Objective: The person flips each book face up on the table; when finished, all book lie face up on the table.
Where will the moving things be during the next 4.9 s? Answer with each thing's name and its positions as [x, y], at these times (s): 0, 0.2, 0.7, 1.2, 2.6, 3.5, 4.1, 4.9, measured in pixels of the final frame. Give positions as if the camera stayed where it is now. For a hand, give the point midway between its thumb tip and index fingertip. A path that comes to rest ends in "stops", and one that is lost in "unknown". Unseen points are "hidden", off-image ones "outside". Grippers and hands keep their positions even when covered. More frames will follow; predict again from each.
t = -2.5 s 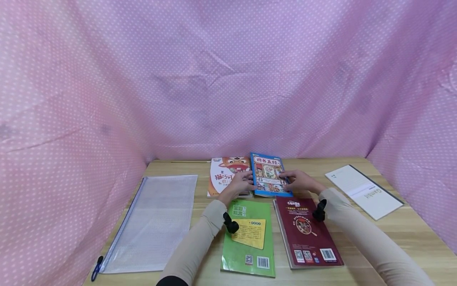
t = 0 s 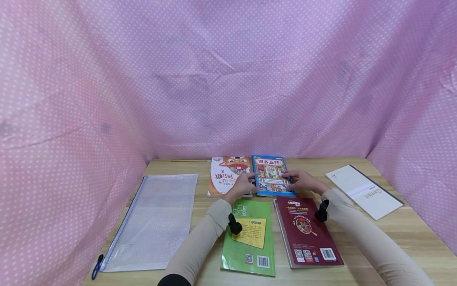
left hand: [257, 183] [257, 183] [258, 184] [258, 185] [246, 186] [227, 205] [228, 211] [224, 214]
right hand: [284, 183] [284, 183] [284, 183] [284, 183] [277, 179] [268, 215] [265, 214] [263, 212]

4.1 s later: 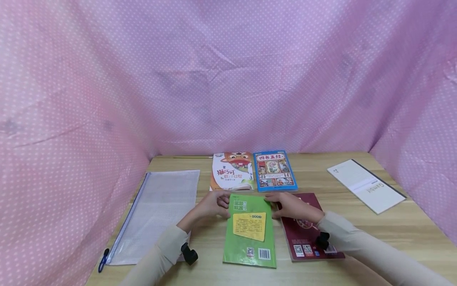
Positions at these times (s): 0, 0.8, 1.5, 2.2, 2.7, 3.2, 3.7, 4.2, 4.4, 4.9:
green book: [250, 227] [247, 225] [247, 225] [246, 225] [245, 222] [248, 218] [252, 217] [255, 216] [255, 216] [249, 215]
left hand: [229, 207] [226, 210] [226, 211] [225, 211] [225, 211] [228, 212] [233, 211] [239, 211] [241, 211] [242, 220]
right hand: [267, 209] [265, 207] [264, 208] [266, 206] [265, 201] [262, 194] [264, 192] [265, 189] [263, 189] [256, 186]

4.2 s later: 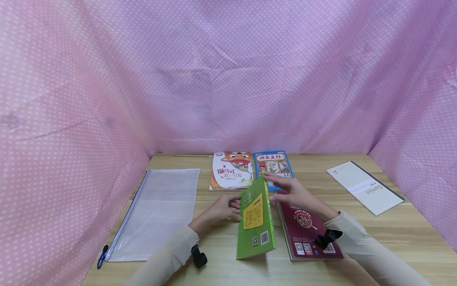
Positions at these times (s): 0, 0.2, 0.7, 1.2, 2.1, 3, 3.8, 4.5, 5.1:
green book: [255, 215] [255, 215] [250, 215] [244, 214] [237, 214] [229, 215] [233, 217] [233, 219] [233, 220]
left hand: [239, 210] [241, 211] [242, 219] [241, 221] [229, 202] [217, 204] [213, 213] [213, 219] [213, 222]
right hand: [266, 189] [264, 188] [257, 186] [248, 186] [236, 200] [236, 206] [241, 212] [245, 215] [246, 216]

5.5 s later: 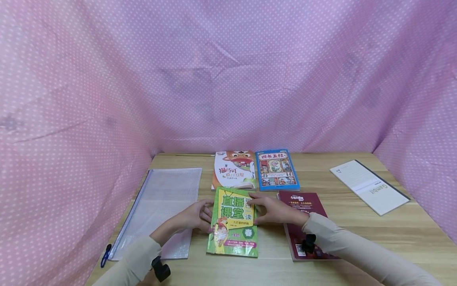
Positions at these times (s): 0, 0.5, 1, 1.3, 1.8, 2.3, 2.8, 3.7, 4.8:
left hand: [211, 219] [213, 220] [212, 219] [212, 219] [213, 219] [214, 220] [214, 219] [216, 213] [273, 213]

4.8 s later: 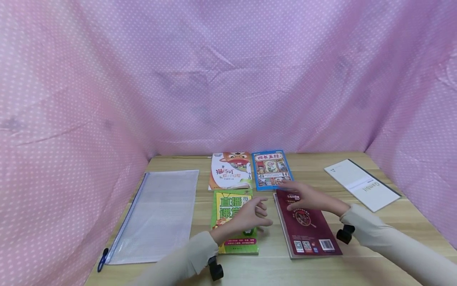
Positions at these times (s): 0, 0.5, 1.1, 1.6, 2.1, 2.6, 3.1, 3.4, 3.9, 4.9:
maroon book: [306, 222] [306, 222] [306, 221] [306, 221] [305, 222] [305, 222] [304, 221] [304, 219] [304, 218] [300, 215]
left hand: [270, 212] [282, 218] [283, 213] [285, 220] [284, 225] stops
right hand: [282, 199] [295, 202] [305, 203] [311, 205] [312, 205] [311, 206] [312, 199] [312, 193] [310, 188] [303, 185]

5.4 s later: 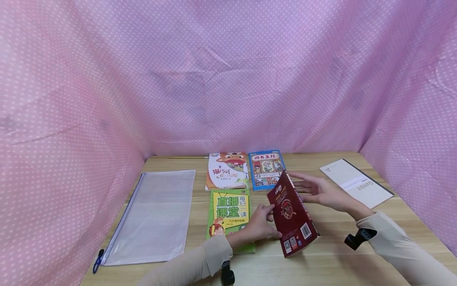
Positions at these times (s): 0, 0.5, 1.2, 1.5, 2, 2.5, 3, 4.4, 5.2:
maroon book: [291, 213] [284, 213] [275, 214] [271, 214] [268, 216] [265, 218] [264, 220] [277, 218] [282, 218]
left hand: [278, 221] [278, 216] [267, 200] [262, 199] [255, 200] [247, 207] [243, 213] [255, 212] [259, 212]
right hand: [294, 187] [284, 194] [272, 202] [268, 206] [267, 210] [266, 213] [268, 214] [283, 211] [288, 212]

